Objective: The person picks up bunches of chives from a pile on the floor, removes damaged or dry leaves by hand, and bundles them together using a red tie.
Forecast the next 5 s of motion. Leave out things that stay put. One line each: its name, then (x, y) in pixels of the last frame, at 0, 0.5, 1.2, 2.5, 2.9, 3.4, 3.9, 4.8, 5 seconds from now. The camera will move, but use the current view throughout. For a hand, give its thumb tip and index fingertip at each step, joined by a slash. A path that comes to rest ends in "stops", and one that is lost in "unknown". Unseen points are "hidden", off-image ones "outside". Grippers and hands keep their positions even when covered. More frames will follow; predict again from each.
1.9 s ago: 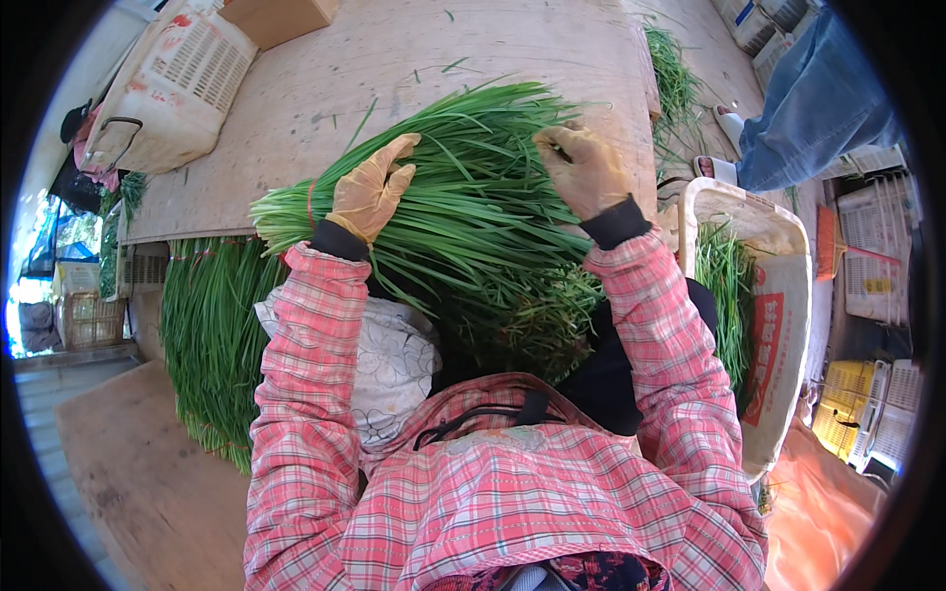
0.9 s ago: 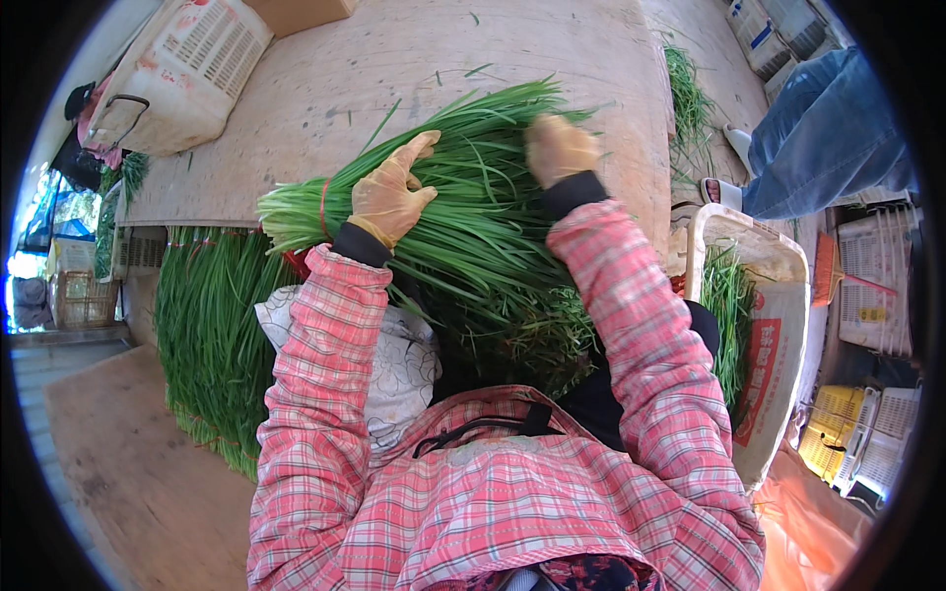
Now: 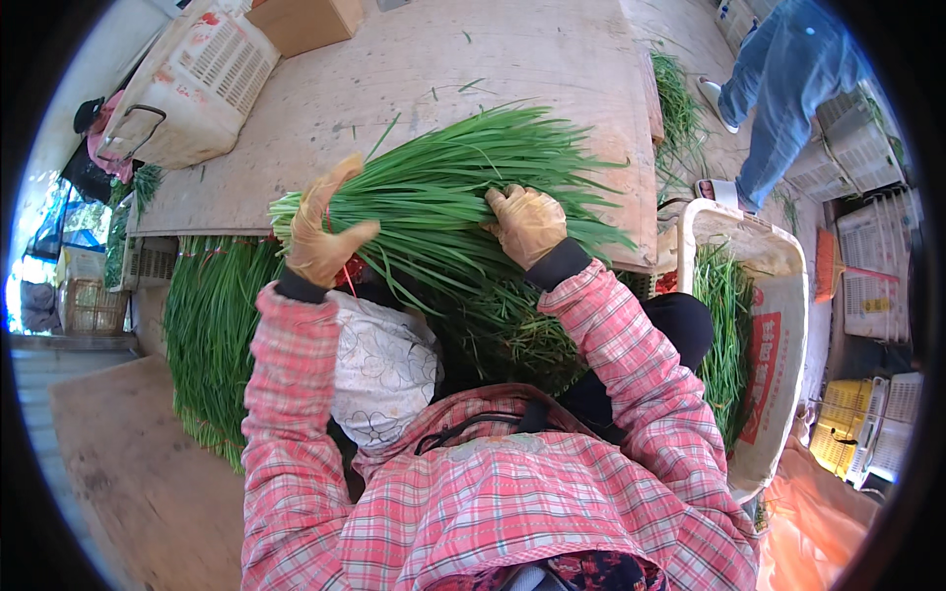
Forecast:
bunch of green chives with red tie: (443, 195) (434, 200) (440, 201) (448, 201) (443, 201) (443, 196) (411, 200) (358, 311) (366, 324)
left hand: (376, 224)/(353, 161) (365, 236)/(345, 175) (375, 234)/(376, 177) (368, 233)/(380, 184) (369, 233)/(384, 183) (369, 227)/(388, 186) (341, 228)/(361, 200) (300, 341)/(305, 324) (316, 350)/(324, 335)
right hand: (488, 225)/(498, 199) (515, 175)/(530, 169) (534, 220)/(528, 207) (584, 140)/(590, 145) (598, 115)/(592, 121) (555, 107)/(554, 114) (546, 158)/(555, 153) (516, 227)/(519, 225) (496, 283)/(499, 273)

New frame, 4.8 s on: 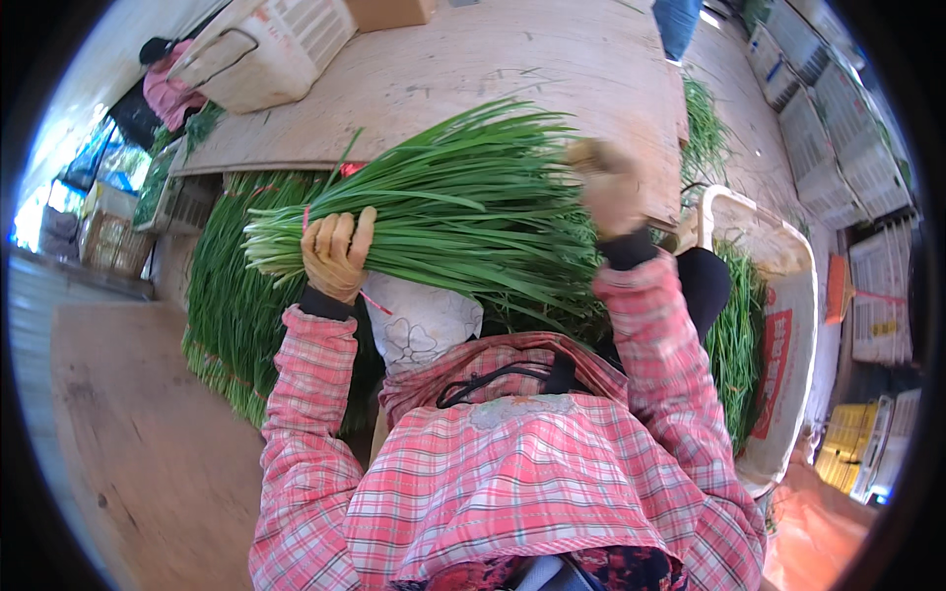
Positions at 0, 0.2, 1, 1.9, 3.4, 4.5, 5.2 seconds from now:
bunch of green chives with red tie: (423, 211) (424, 232) (427, 215) (435, 220) (425, 223) (393, 209) (393, 212)
left hand: (358, 235)/(373, 211) (368, 254)/(384, 233) (357, 266)/(341, 236) (361, 267)/(347, 237) (350, 267)/(341, 233) (367, 277)/(377, 239) (372, 255)/(387, 238)
right hand: (573, 146)/(573, 150) (558, 173)/(559, 171) (636, 220)/(640, 206) (585, 182)/(579, 189) (576, 177)/(568, 179) (456, 254)/(468, 209) (455, 214)/(423, 178)

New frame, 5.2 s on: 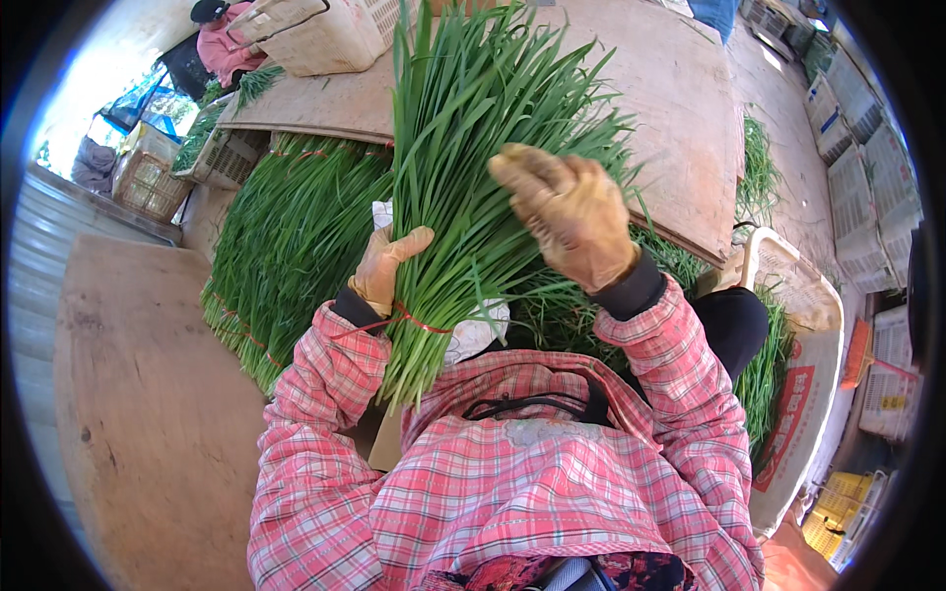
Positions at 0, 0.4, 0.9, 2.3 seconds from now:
bunch of green chives with red tie: (455, 192) (463, 195) (458, 200) (500, 253)
left hand: (427, 232)/(443, 218) (418, 235)/(437, 220) (390, 262)/(409, 236) (436, 296)/(457, 269)
right hand: (523, 205)/(499, 161) (528, 250)/(530, 222) (670, 140)/(666, 121) (523, 177)/(539, 164)

